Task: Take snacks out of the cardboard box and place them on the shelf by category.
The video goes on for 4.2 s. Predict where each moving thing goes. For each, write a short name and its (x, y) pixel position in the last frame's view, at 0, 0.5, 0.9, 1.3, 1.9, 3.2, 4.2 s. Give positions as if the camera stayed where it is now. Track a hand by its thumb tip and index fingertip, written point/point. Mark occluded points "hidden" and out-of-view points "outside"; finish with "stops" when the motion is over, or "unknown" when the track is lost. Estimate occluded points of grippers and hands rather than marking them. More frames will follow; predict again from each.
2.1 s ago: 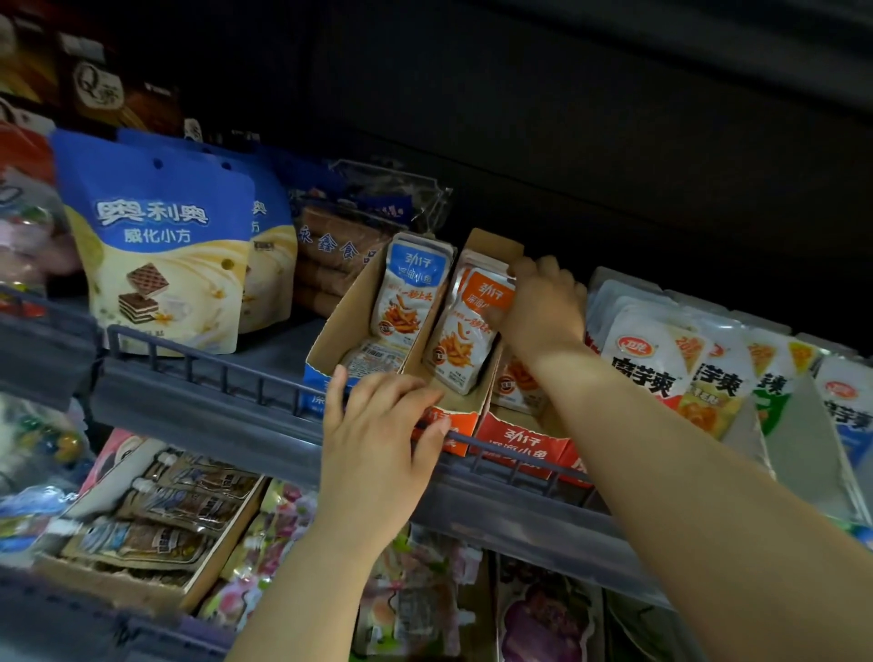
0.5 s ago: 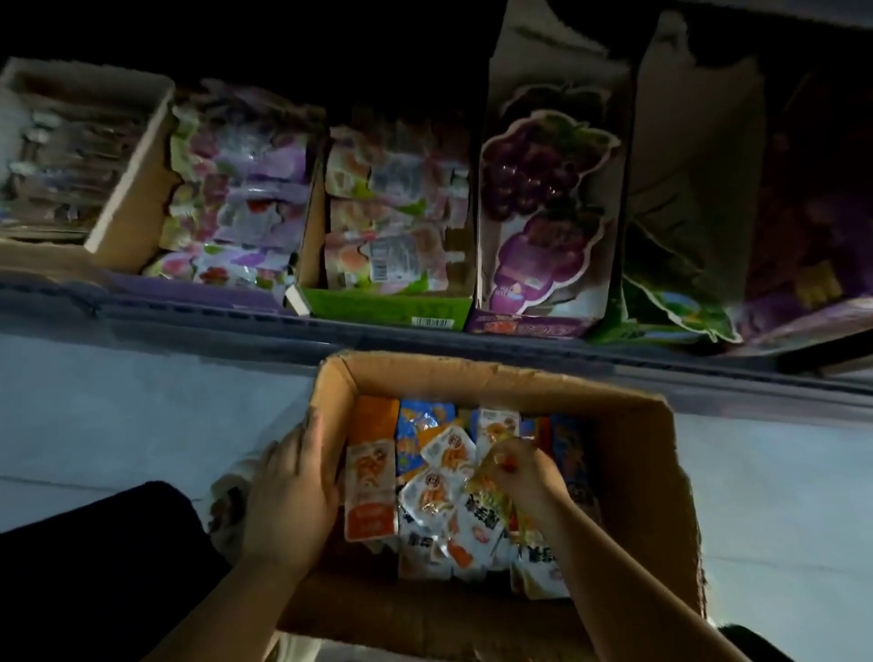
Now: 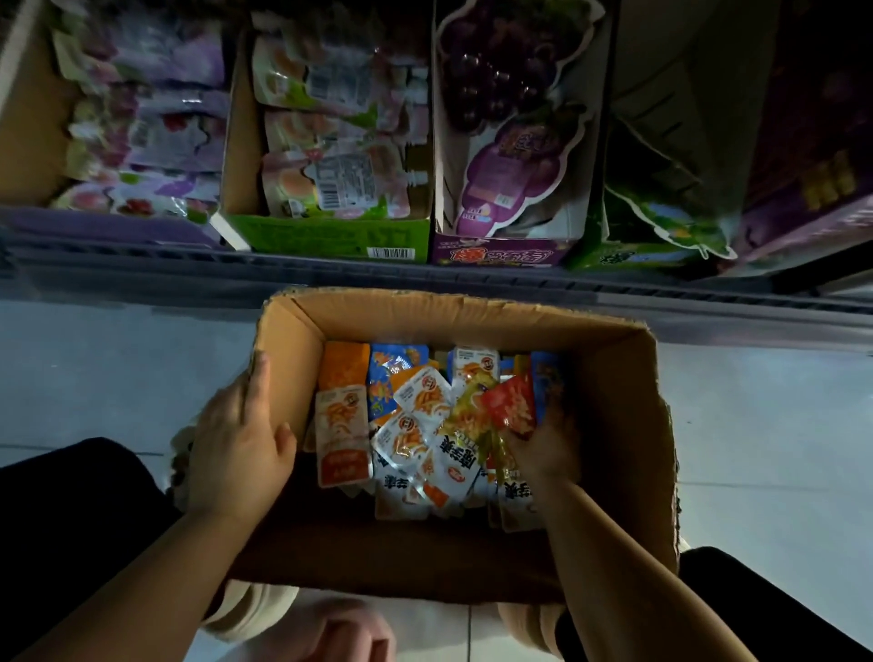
blue konjac snack packet: (547, 382) (530, 379) (514, 377) (468, 382) hidden hidden hidden
left hand: (272, 445)/(254, 365) (274, 440)/(256, 360) (272, 445)/(255, 364) (290, 376)/(250, 321) unknown
right hand: (496, 426)/(557, 388) (545, 421)/(556, 405) (536, 409)/(531, 366) (500, 456)/(499, 385) unknown

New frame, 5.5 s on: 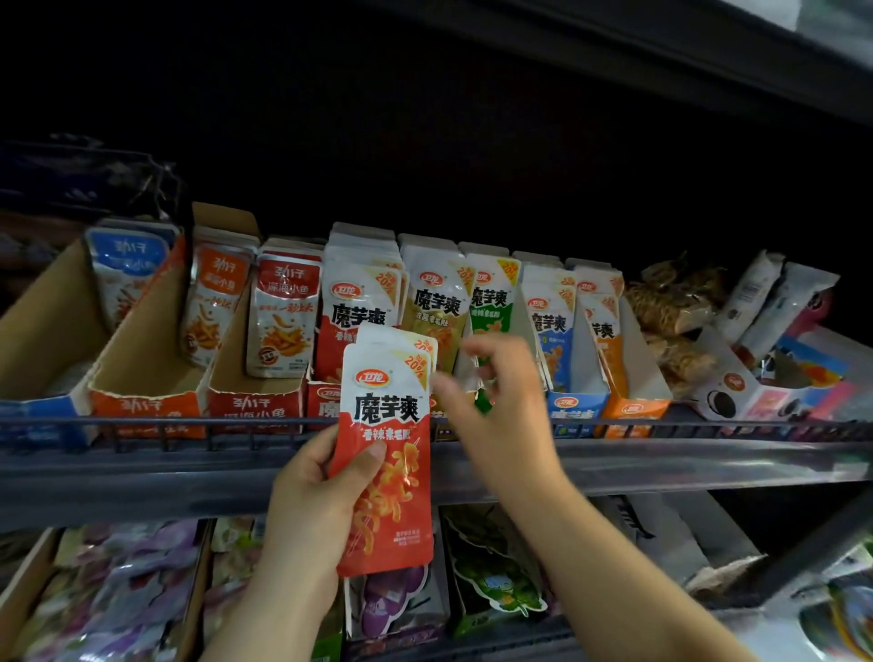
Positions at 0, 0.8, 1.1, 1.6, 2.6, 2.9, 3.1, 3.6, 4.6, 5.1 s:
red konjac snack packet: (386, 459) (384, 447) (415, 343) (366, 288) (339, 264) (339, 264) (339, 264) hidden hidden hidden
red konjac snack packet: (402, 338) (326, 392) (273, 419) (218, 416) (318, 387) (368, 283) (367, 298) (355, 325) stops
left hand: (386, 435)/(381, 419) (334, 427)/(336, 410) (262, 422)/(260, 406) (202, 414)/(204, 396) (280, 414)/(280, 394) (280, 441)/(258, 393) (290, 452)/(262, 399) (292, 429)/(249, 353) outside outside
right hand: (423, 375)/(444, 333) (410, 397)/(427, 392) (457, 310)/(460, 315) (414, 250)/(427, 258) (328, 338)/(342, 319) (397, 252)/(418, 233) (393, 263)/(412, 247) (379, 307)/(393, 261) outside outside

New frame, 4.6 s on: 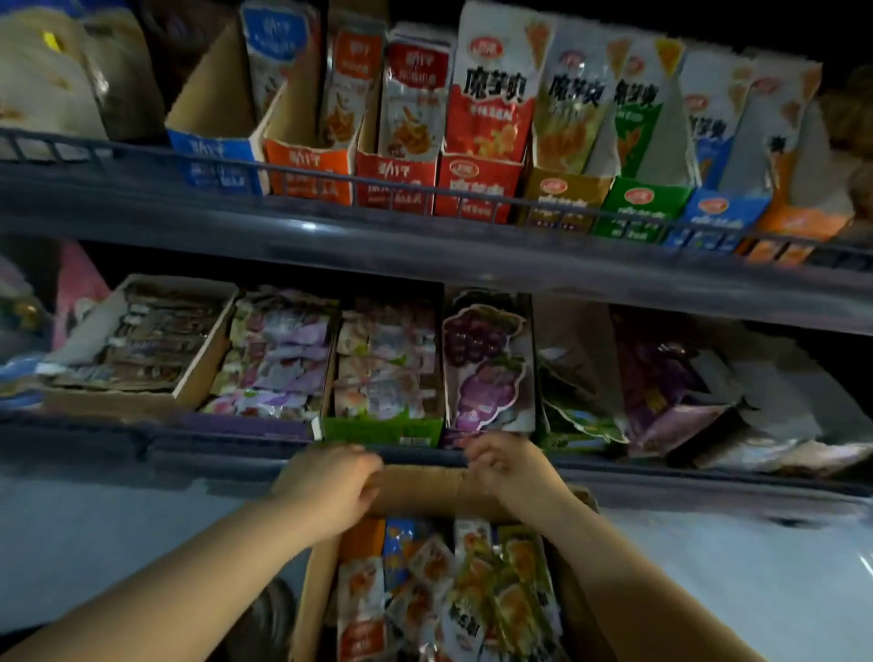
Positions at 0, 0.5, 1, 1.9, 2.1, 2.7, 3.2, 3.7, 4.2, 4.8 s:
olive-yellow konjac snack packet: (468, 614) (468, 614) (468, 614) hidden hidden (493, 501) (540, 491) (527, 447) (566, 461) (565, 437)
orange and white fish snack packet: hidden hidden hidden (433, 630) (433, 630) (426, 490) (470, 386) (480, 345) (489, 365) (484, 348)
orange and white fish snack packet: hidden hidden hidden (507, 531) (507, 531) (540, 565) (528, 615) (504, 559) (493, 513) (490, 501)
pair of orange konjac snack packets: hidden hidden hidden hidden hidden (458, 450) (500, 411) (503, 371) (511, 381) (506, 359)
left hand: (389, 469)/(398, 451) (348, 516)/(328, 464) (337, 558)/(318, 504) (345, 539)/(323, 488) (347, 538)/(325, 489) (358, 506)/(322, 471) (491, 455)/(486, 438) (496, 415)/(483, 388) (492, 429)/(491, 410) (484, 395)/(479, 390)
right hand: (472, 458)/(455, 455) (477, 548)/(467, 532) (463, 570)/(428, 537) (444, 567)/(429, 550) (449, 579)/(446, 569) (476, 503)/(475, 489) (503, 452)/(503, 437) (501, 411)/(496, 393) (537, 435)/(530, 413) (564, 392)/(550, 387)

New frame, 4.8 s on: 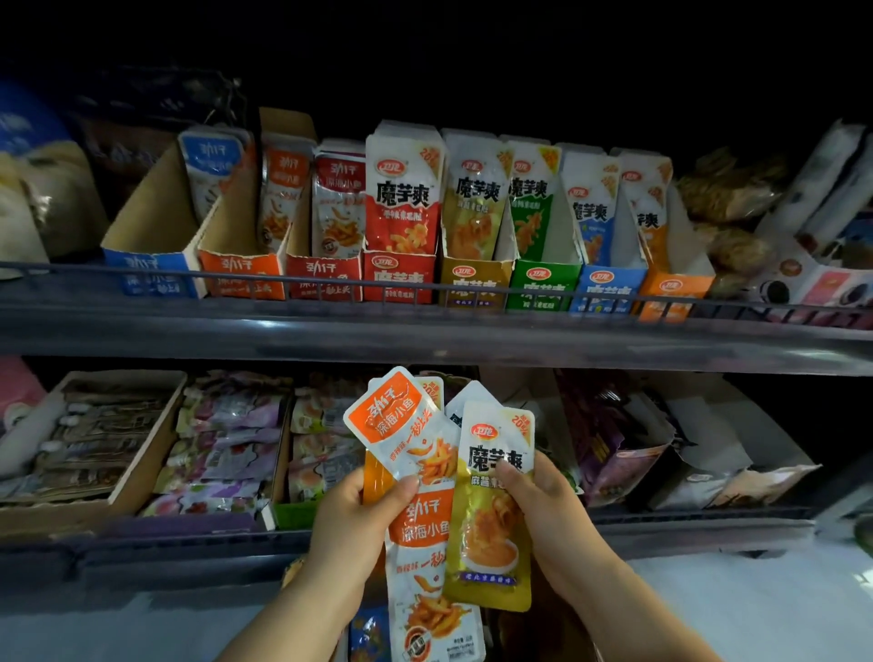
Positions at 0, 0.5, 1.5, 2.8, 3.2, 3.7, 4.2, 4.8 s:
olive-yellow konjac snack packet: (492, 505) (566, 313) (476, 210) (459, 197) stops
orange and white fish snack packet: (405, 430) (381, 334) (309, 283) (325, 294) (324, 292) (316, 294) (259, 141) (262, 159)
orange and white fish snack packet: (430, 580) (401, 495) (353, 428) (354, 426) (356, 437) (338, 436) (242, 422) (163, 414)
pair of orange konjac snack packets: (434, 434) (440, 348) (369, 289) (380, 292) (301, 342) (285, 348) (226, 290) (130, 288)
left hand: (416, 472)/(411, 467) (392, 380)/(388, 372) (327, 332)/(324, 324) (338, 333)/(330, 326) (340, 338)/(331, 330) (326, 338)/(320, 328) (221, 321)/(210, 321) (126, 321)/(115, 328)
right hand: (492, 459)/(480, 455) (575, 279)/(568, 281) (487, 193)/(489, 196) (485, 169)/(502, 153) (342, 297)/(355, 257) (286, 255)/(293, 246) (307, 110)/(302, 73) (296, 116)/(310, 111)

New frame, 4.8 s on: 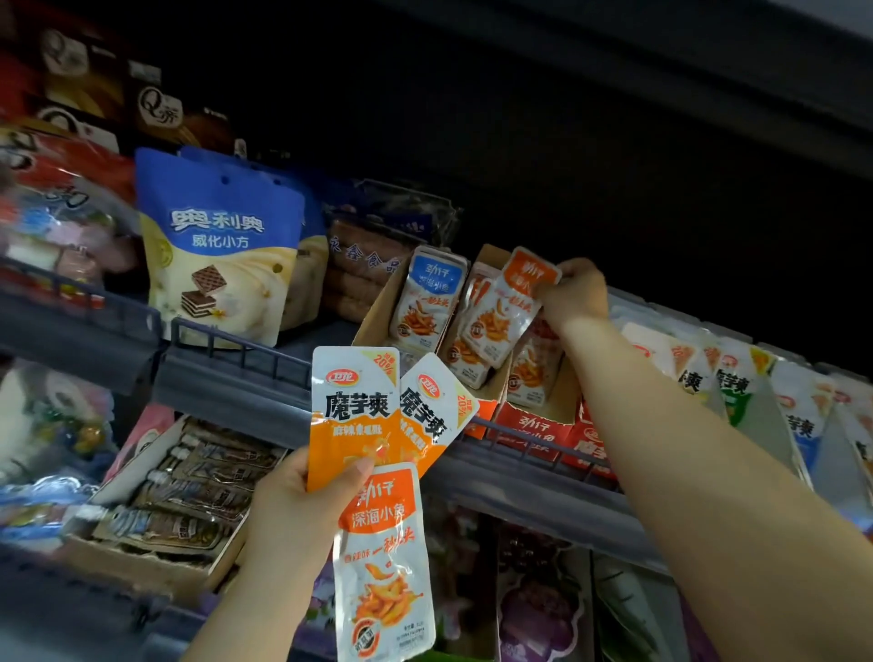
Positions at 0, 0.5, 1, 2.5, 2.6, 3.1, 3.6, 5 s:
orange and white fish snack packet: (507, 308) (481, 330) (461, 371) (461, 371) (461, 371) (461, 371) hidden hidden
orange and white fish snack packet: (382, 562) (379, 562) (392, 562) (509, 306) (503, 314) (485, 314) (480, 335) (478, 328)
pair of orange konjac snack packets: (383, 416) (378, 415) (382, 411) (337, 415) (329, 416) (318, 415) (329, 418) outside
left hand: (370, 448)/(363, 455) (365, 450)/(359, 453) (372, 445)/(368, 448) (335, 421)/(332, 427) (327, 419)/(324, 426) (321, 421)/(319, 424) (329, 424)/(327, 430) (793, 573)/(795, 566)
right hand: (541, 274)/(547, 268) (507, 309)/(520, 282) (508, 318)/(527, 284) (526, 294)/(554, 274) (522, 297)/(543, 284) (488, 291)/(499, 280) (501, 315)/(500, 269) outside/(805, 485)

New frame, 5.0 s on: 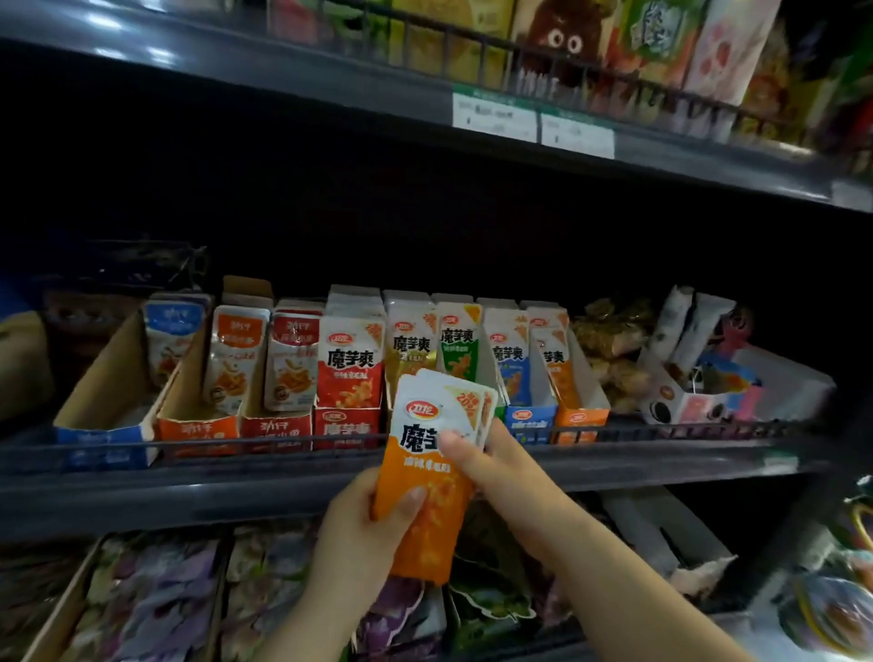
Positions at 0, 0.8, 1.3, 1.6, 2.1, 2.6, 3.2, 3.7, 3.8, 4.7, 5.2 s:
pair of orange konjac snack packets: (432, 474) (619, 327) (578, 368) (561, 367) (562, 373) (559, 366) (556, 355) (556, 355) (556, 355) hidden hidden
left hand: (421, 470)/(417, 465) (503, 439)/(479, 423) (501, 444)/(477, 412) (500, 444)/(480, 405) (501, 444)/(483, 401) (488, 465)/(480, 401) (491, 466)/(482, 402) (517, 448)/(494, 383) (515, 485)/(488, 453) outside outside
right hand: (423, 420)/(420, 404) (610, 323)/(620, 311) (577, 366)/(579, 341) (554, 362)/(553, 322) (542, 358)/(541, 319) (553, 338)/(552, 310) (556, 343)/(566, 299) (559, 388)/(554, 363) (554, 411)/(545, 396) outside outside

